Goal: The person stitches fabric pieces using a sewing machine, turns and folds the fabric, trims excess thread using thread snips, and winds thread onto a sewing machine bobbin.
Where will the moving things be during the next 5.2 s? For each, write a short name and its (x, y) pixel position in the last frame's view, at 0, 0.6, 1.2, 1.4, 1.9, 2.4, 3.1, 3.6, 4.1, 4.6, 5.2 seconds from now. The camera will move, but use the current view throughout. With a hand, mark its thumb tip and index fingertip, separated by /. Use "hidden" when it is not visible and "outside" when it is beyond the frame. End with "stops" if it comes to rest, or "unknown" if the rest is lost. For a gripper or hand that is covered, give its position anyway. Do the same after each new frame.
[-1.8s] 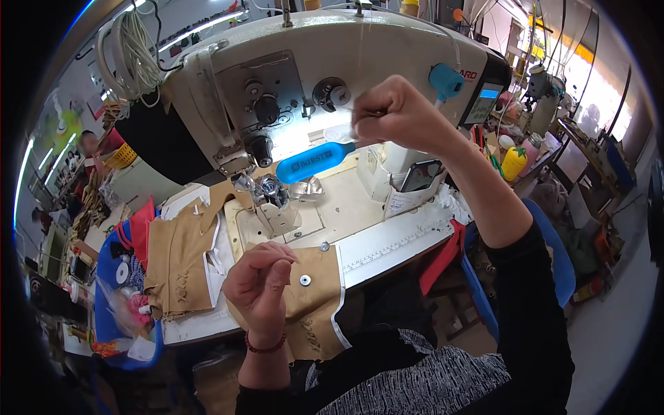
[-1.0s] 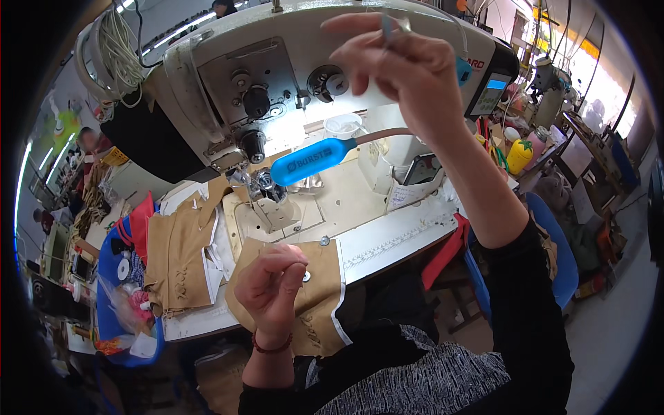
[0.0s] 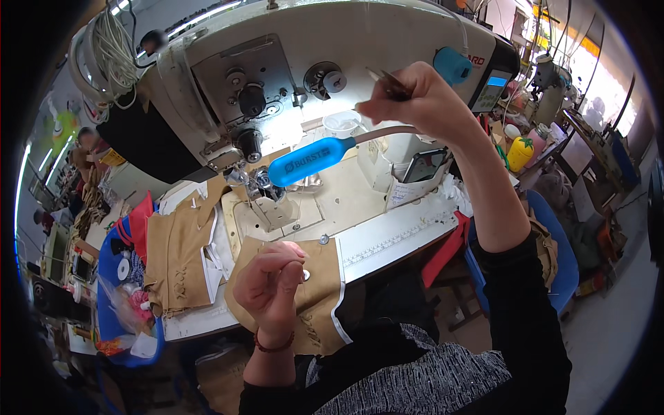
metal thread snips: (390, 85) (372, 98) (398, 41) (394, 84) (417, 114) (541, 113) (388, 302) (447, 1) outside outside (442, 26)
thin tan sewing thread: (330, 178) (319, 180) (316, 182) (318, 184) hidden hidden hidden (348, 52) (343, 64) (356, 99) (390, 178)
left hand: (298, 265)/(296, 266) (292, 262)/(294, 271) (297, 268)/(294, 271) (297, 270)/(294, 272) (304, 262)/(297, 260) (419, 220)/(416, 213) (368, 198)/(387, 189) (354, 256)/(358, 239) (342, 218)/(347, 210) (343, 272)/(351, 280) (366, 310)/(368, 313)
right hand: (361, 107)/(373, 114) (366, 102)/(388, 107) (360, 51)/(359, 66) (370, 84)/(384, 93) (368, 128)/(403, 124) (497, 136)/(488, 133) (379, 281)/(367, 269) (411, 3)/(399, 1) outside outside (398, 28)/(387, 42)

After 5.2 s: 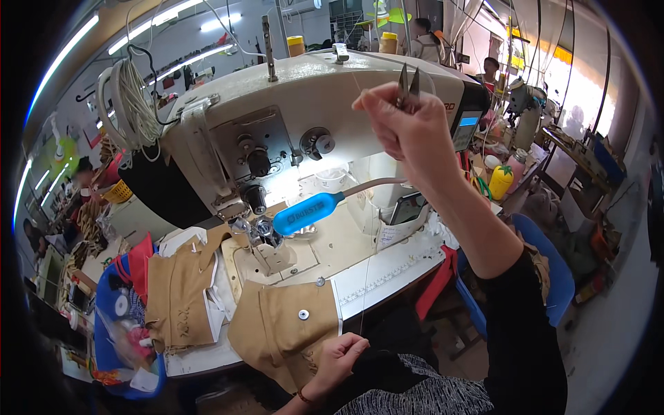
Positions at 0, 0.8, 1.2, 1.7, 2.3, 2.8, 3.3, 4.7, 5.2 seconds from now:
metal thread snips: (408, 91) (416, 311) (441, 302) (399, 177) (402, 137) (399, 152) hidden hidden (397, 181)
thin tan sewing thread: (373, 223) (353, 148) (340, 153) (352, 217) (367, 222) (366, 195) (355, 148) (344, 149) (344, 139)
left hand: (364, 342)/(365, 345) (371, 256)/(389, 237) (376, 272)/(387, 257) (357, 278)/(358, 275) (363, 296)/(361, 298) (365, 297)/(368, 284) (352, 286)/(358, 275) (363, 265)/(365, 256) (367, 269)/(373, 262)
right hand: (373, 98)/(364, 111) (400, 296)/(398, 282) (432, 287)/(431, 283) (379, 177)/(381, 168) (362, 133)/(354, 138) (365, 143)/(367, 145) (378, 184)/(383, 177) (364, 243)/(367, 233) (359, 182)/(350, 179)

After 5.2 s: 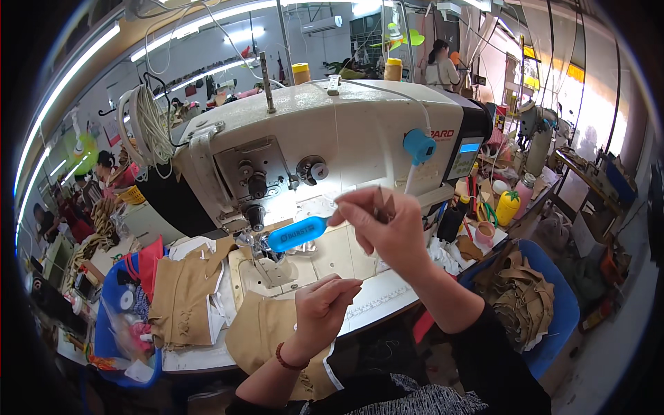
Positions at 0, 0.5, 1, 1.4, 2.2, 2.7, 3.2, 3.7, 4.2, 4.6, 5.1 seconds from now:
metal thread snips: (384, 207) (388, 149) (378, 154) (339, 182) (350, 192) (322, 176) (349, 190) (347, 160) (342, 188) (361, 134) (348, 168)
thin tan sewing thread: (337, 166) (347, 141) (349, 197) (353, 238) (315, 249) (311, 169) (310, 202) (287, 242) (289, 246) (285, 243) (282, 243)
left hand: (355, 289)/(360, 283) (355, 294)/(356, 289) (356, 304)/(356, 300) (359, 308)/(359, 304) (291, 336)/(300, 337) (257, 329)/(268, 331) (260, 322)/(272, 325) (225, 327)/(241, 327) (234, 324)/(247, 323) (228, 322)/(241, 323) (225, 324)/(238, 324)
right hand: (347, 208)/(339, 205) (353, 147)/(343, 155) (346, 156)/(346, 165) (348, 188)/(349, 185) (332, 200)/(340, 201) (316, 180)/(317, 177) (323, 197)/(321, 195) (333, 185)/(331, 184) (329, 193)/(336, 195) (344, 144)/(350, 145) (335, 175)/(337, 171)

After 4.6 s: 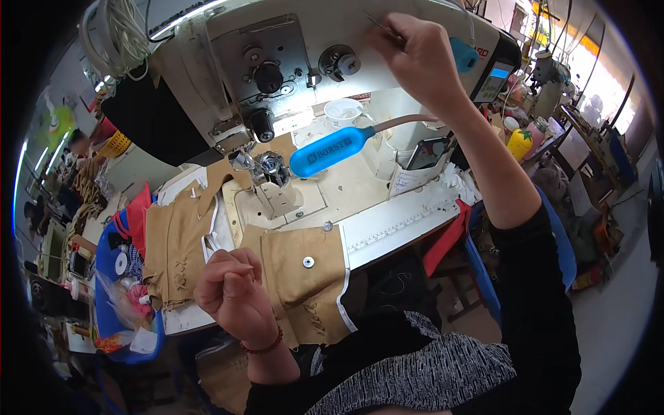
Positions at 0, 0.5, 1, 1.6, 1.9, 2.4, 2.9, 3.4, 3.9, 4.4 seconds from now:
metal thread snips: (390, 33) (373, 71) (336, 79) (354, 94) (385, 63) (361, 91) (331, 98) (394, 62) (385, 62) (383, 48)
thin tan sewing thread: (301, 156) (295, 157) (298, 158) (303, 145) (311, 145) (309, 149) (310, 147) (311, 148) (295, 155) (298, 160)
left hand: (230, 274)/(246, 272) (227, 277)/(243, 274) (228, 267)/(245, 270) (254, 232)/(257, 226) (281, 230)/(281, 231) (281, 233)/(278, 246) (283, 233)/(281, 250) (278, 237)/(273, 268) (243, 249)/(247, 277) (248, 255)/(254, 281)
right hand: (369, 42)/(375, 45) (356, 78)/(357, 74) (343, 78)/(344, 70) (347, 98)/(347, 90) (362, 70)/(362, 70) (361, 88)/(356, 82) (347, 77)/(341, 72) (366, 69)/(369, 72) (357, 66)/(360, 73) (357, 62)/(364, 69)

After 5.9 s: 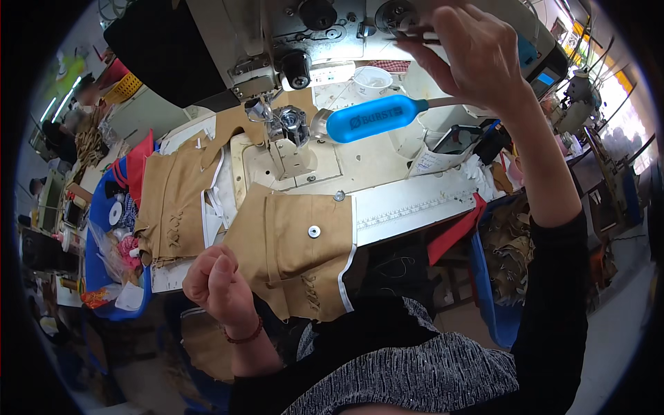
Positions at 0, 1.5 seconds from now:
left hand: (219, 255)/(224, 284) (362, 277)/(361, 271)
right hand: (405, 38)/(439, 30) (454, 350)/(459, 350)

